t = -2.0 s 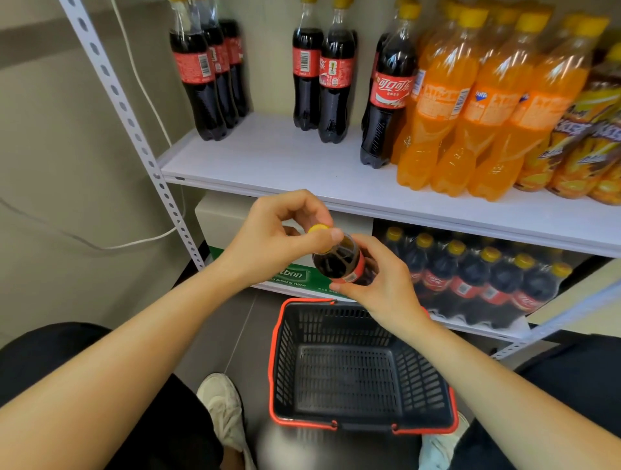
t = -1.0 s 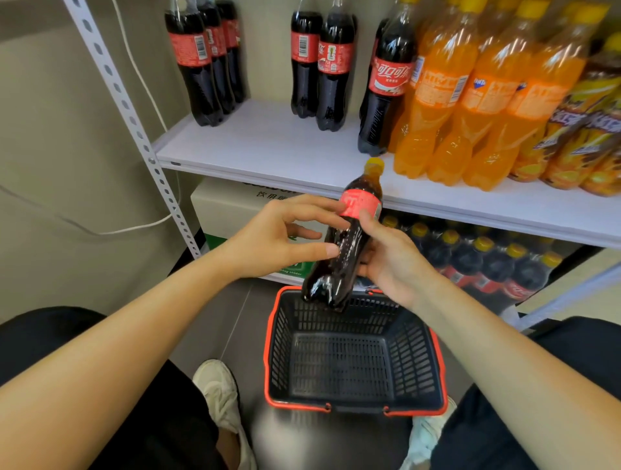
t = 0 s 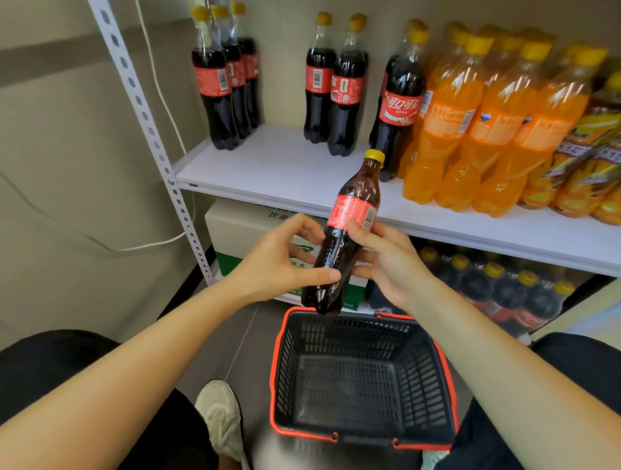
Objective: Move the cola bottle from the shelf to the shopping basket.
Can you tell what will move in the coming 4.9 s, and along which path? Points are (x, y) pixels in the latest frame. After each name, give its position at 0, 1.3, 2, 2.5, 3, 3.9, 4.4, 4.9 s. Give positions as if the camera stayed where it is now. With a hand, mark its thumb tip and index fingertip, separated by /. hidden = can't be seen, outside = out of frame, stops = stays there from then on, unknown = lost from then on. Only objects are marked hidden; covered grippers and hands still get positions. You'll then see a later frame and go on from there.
cola bottle with yellow cap: (344, 233) (200, 97) stops
cola bottle with yellow cap: (347, 92) (349, 94) (341, 113) (346, 177) (336, 227) (335, 228) (346, 246) (357, 259)
left hand: (337, 274)/(326, 238) (223, 122)/(194, 110) (221, 139)/(194, 115) (312, 170)/(313, 161) (329, 202)/(336, 202) (317, 205)/(319, 200) (347, 237)/(338, 208) (342, 244)/(343, 227)
right hand: (347, 226)/(339, 223) (326, 138)/(355, 124) (319, 161)/(336, 142) (333, 235)/(341, 213) (342, 275)/(350, 263) (352, 266)/(351, 251) (334, 277)/(342, 238) (342, 287)/(353, 247)

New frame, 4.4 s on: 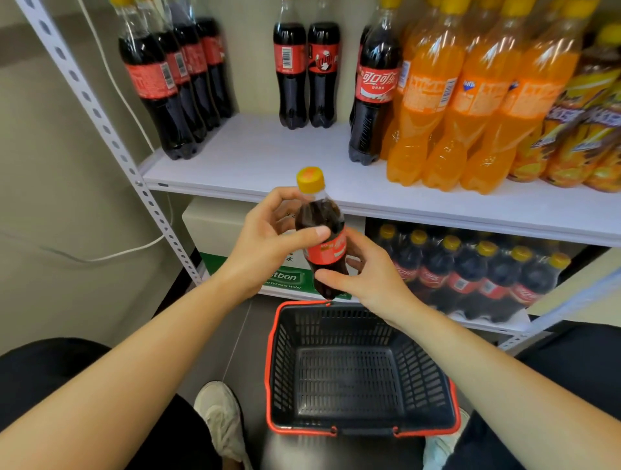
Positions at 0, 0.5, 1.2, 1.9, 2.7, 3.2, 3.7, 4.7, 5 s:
cola bottle with yellow cap: (324, 240) (338, 253) (326, 255) (341, 224) (325, 217) (327, 231) (305, 257) (298, 248) (291, 229)
left hand: (325, 230)/(314, 199) (321, 238)/(320, 220) (296, 207)/(296, 195) (327, 292)/(339, 237) (310, 248)/(315, 199) (296, 218)/(307, 232) (284, 202)/(284, 178) (288, 217)/(289, 186) (296, 203)/(277, 163)
right hand: (317, 273)/(324, 231) (327, 282)/(336, 238) (319, 282)/(325, 237) (354, 198)/(328, 216) (342, 209)/(328, 211) (326, 241)/(322, 223) (309, 295)/(310, 234) (309, 271)/(296, 251) (299, 278)/(299, 237)

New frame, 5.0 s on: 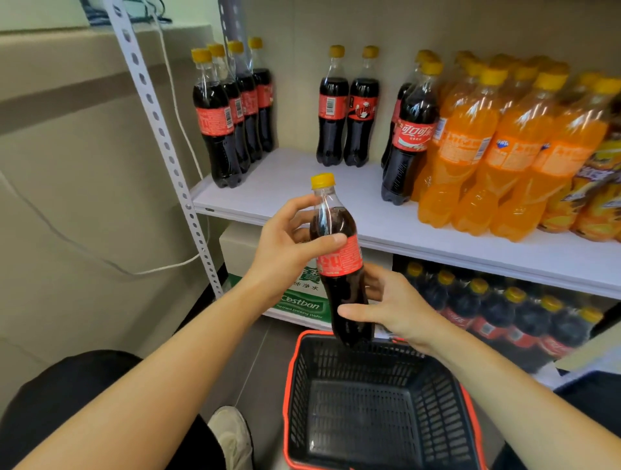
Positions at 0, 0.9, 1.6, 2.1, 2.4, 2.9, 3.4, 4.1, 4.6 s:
cola bottle with yellow cap: (341, 264) (285, 125) (276, 103) stops
cola bottle with yellow cap: (332, 110) (332, 110) (332, 110) (332, 110) (332, 110) (333, 111) (344, 160) (358, 242) (346, 249)
left hand: (341, 239)/(325, 201) (262, 218)/(251, 210) (263, 219)/(251, 211) (262, 195)/(260, 201) (320, 163)/(312, 152) (339, 136)/(322, 126) (350, 191)/(337, 183) (350, 237)/(354, 232) (339, 231)/(332, 219)
right hand: (336, 308)/(336, 269) (284, 164)/(292, 146) (274, 139)/(287, 122) (306, 208)/(310, 191) (353, 224)/(357, 212) (362, 227)/(369, 216) (339, 234)/(368, 198) (382, 288)/(367, 277) (371, 300)/(369, 281)

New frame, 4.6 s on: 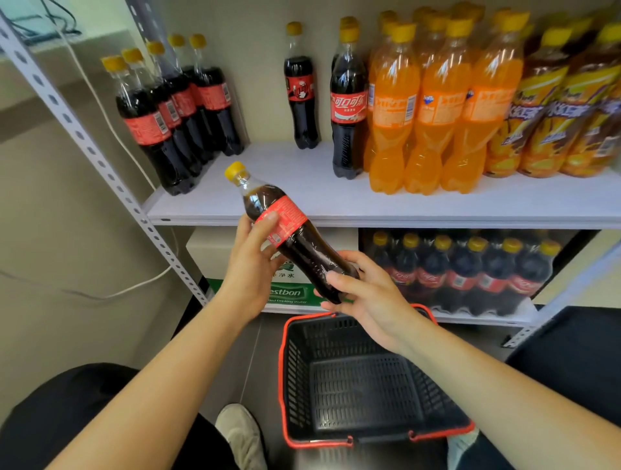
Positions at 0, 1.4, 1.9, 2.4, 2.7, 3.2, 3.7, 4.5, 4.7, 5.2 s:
cola bottle with yellow cap: (291, 234) (284, 240) (318, 263) (333, 276) (327, 281) (324, 282) (327, 270) (311, 254) (307, 255) (311, 231)
left hand: (282, 217)/(278, 207) (260, 215)/(265, 207) (314, 251)/(306, 217) (315, 264)/(315, 233) (303, 252)/(306, 253) (300, 248)/(300, 235) (301, 253)/(309, 235) (307, 291)/(303, 233) (311, 302)/(301, 235) (310, 289)/(293, 238)
right hand: (327, 277)/(327, 260) (342, 257)/(324, 270) (310, 291)/(324, 235) (327, 304)/(333, 254) (326, 308)/(327, 257) (320, 310)/(324, 256) (324, 276)/(327, 249) (333, 209)/(307, 224) (330, 212)/(306, 229) (316, 218)/(316, 216)

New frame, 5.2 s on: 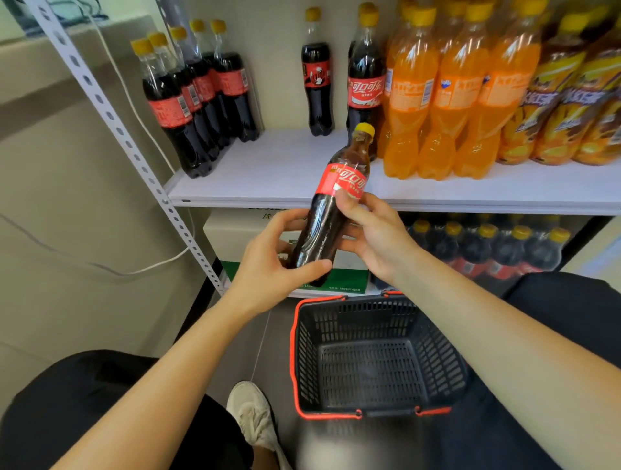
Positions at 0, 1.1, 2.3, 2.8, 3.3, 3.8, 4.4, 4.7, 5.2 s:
cola bottle with yellow cap: (332, 205) (223, 106) (231, 92) stops
cola bottle with picture label: (316, 77) (316, 77) (316, 124) (340, 201) (333, 205) (330, 199) (335, 210) (344, 226) (358, 240)
left hand: (329, 261)/(313, 215) (245, 138)/(224, 129) (287, 126)/(286, 121) (334, 192)/(326, 183) (325, 195)/(322, 186) (312, 195)/(307, 179) (314, 191)/(318, 182) (328, 202)/(331, 180) (343, 223)/(343, 199)
right hand: (335, 195)/(333, 196) (302, 141)/(330, 104) (311, 190)/(320, 160) (341, 253)/(347, 225) (350, 251)/(353, 239) (364, 231)/(351, 238) (342, 267)/(347, 230) (337, 268)/(346, 228) (343, 269)/(349, 226)

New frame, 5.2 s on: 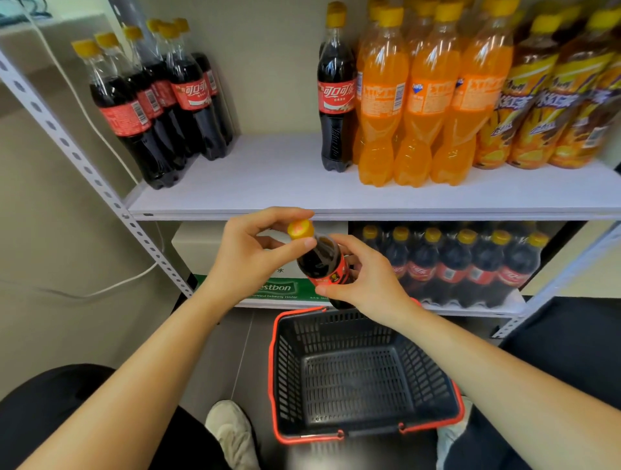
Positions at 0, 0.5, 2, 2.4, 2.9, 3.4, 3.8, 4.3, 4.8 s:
cola bottle with picture label: (325, 264) (323, 264) (345, 240) (346, 241) (334, 221) (233, 169) (179, 117) (176, 107) (176, 108)
cola bottle with yellow cap: (337, 98) (337, 98) (337, 98) (337, 98) (337, 98) (337, 98) (333, 98) (316, 102) (310, 113)
left hand: (312, 241)/(311, 215) (293, 226)/(306, 221) (338, 316)/(347, 248) (321, 295)/(332, 257) (340, 279)/(324, 233) (264, 210)/(245, 191) (212, 155)/(185, 139) (205, 136)/(174, 121) (220, 167)/(190, 153)
right hand: (316, 288)/(321, 240) (315, 288)/(318, 241) (362, 197)/(333, 210) (359, 195)/(333, 209) (329, 216)/(333, 194) (312, 179)/(332, 154) (302, 161)/(352, 123) (304, 153)/(329, 131) (301, 163)/(313, 146)

